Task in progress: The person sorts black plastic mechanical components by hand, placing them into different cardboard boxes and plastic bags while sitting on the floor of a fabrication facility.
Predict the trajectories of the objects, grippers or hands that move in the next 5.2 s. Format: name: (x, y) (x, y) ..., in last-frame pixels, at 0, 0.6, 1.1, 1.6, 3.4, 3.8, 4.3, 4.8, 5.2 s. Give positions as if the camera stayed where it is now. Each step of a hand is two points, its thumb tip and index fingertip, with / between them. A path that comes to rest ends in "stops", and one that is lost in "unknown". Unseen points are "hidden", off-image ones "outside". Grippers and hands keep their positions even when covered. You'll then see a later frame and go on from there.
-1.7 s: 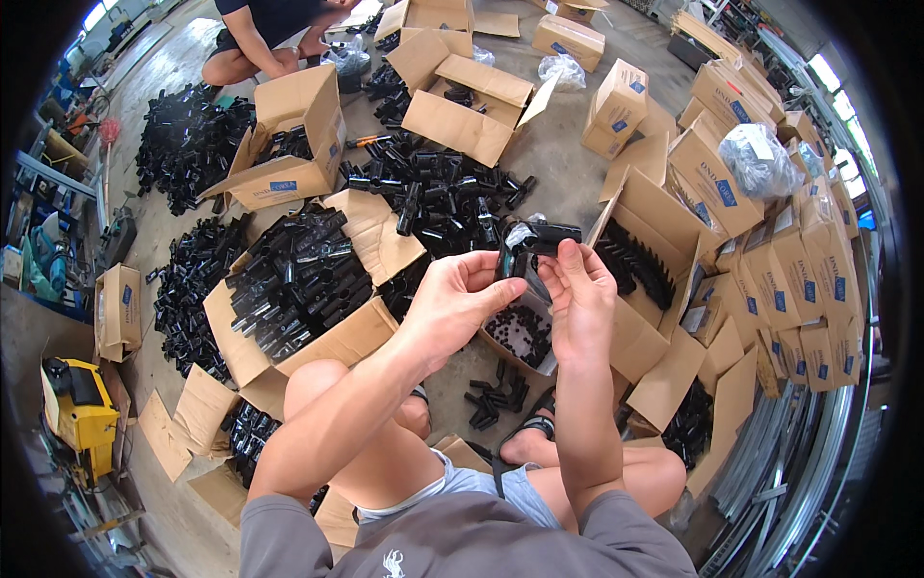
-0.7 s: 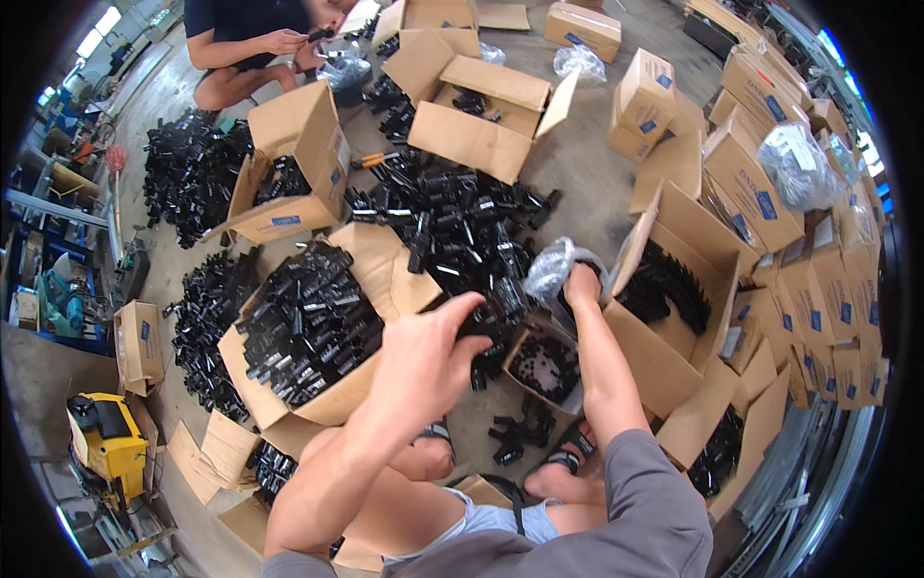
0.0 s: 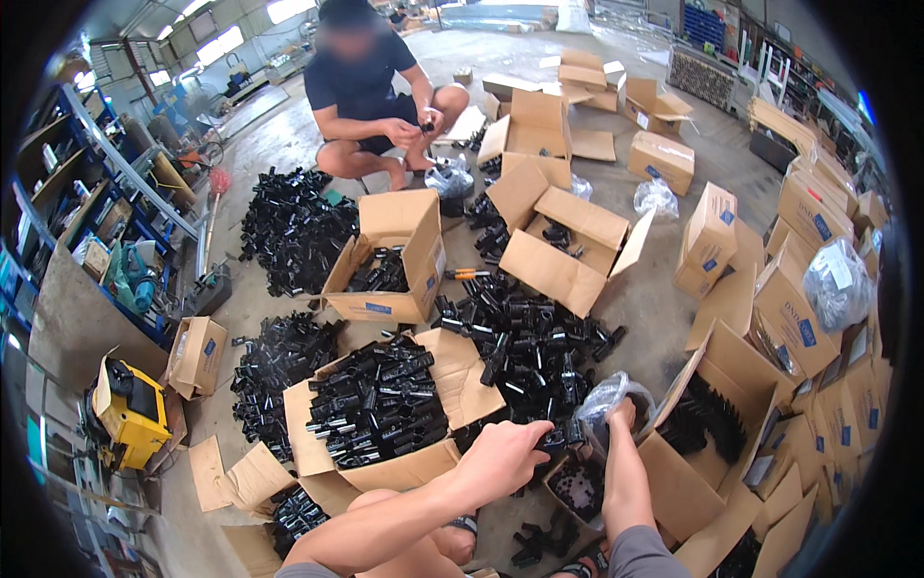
black T-shaped pipe joint: (564, 435) (554, 436) (544, 457) (539, 468) (537, 390) stops
left hand: (544, 457)/(547, 430) (537, 457)/(539, 428) (526, 471)/(532, 449) (520, 472)/(522, 461) (511, 423)/(543, 405) (521, 426)/(551, 406) (514, 424)/(543, 399) stops
right hand: (618, 403)/(618, 405) (629, 411)/(637, 405) (562, 466)/(565, 459) (542, 467)/(546, 466) (567, 489)/(580, 483) (556, 479)/(558, 473) (568, 480)/(571, 474) (575, 475)/(576, 469) (579, 470)/(583, 463)

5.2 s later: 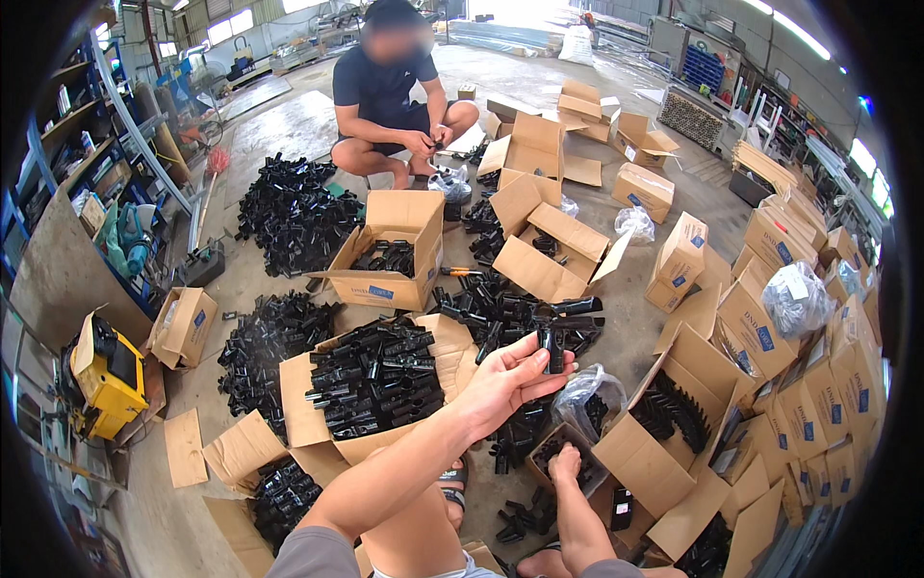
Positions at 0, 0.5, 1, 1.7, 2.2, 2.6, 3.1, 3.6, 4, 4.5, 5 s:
black T-shaped pipe joint: (559, 324) (558, 328) (556, 327) (560, 330) (560, 328) (563, 328) (564, 332) (569, 338) (575, 344) (588, 353) (596, 359)
left hand: (546, 352)/(562, 336) (544, 352)/(559, 334) (544, 362)/(547, 326) (548, 364)/(551, 330) (547, 358)/(550, 328) (548, 365)/(539, 317) (550, 368)/(541, 321) (552, 368)/(552, 333) (560, 379)/(555, 333) (572, 386)/(567, 343) (582, 389)/(576, 346)
right hand: (560, 454)/(564, 448) (595, 376)/(608, 363) (558, 348)/(565, 334) (562, 349)/(567, 338) (561, 345)/(568, 339) (562, 349)/(565, 343) (565, 354)/(569, 345) (568, 357)/(569, 350) (576, 363)/(578, 357) (591, 368)/(589, 365) (595, 368)/(592, 371)

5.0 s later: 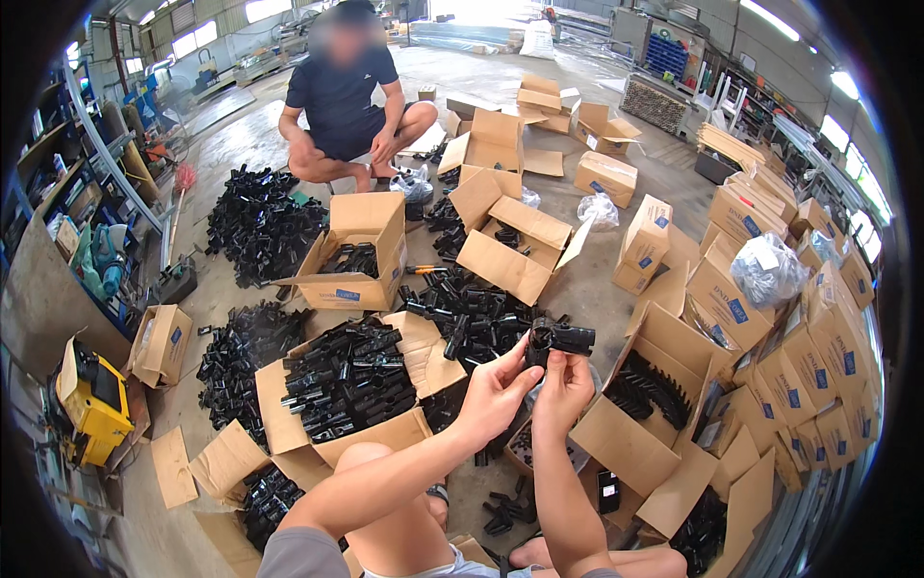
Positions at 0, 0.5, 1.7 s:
black T-shaped pipe joint: (553, 340) (567, 354) hidden
left hand: (541, 369)/(532, 329) (550, 386)/(548, 340) (537, 425)/(550, 410)
right hand: (553, 348)/(551, 352) (563, 357)/(564, 346) (742, 483)/(735, 496)

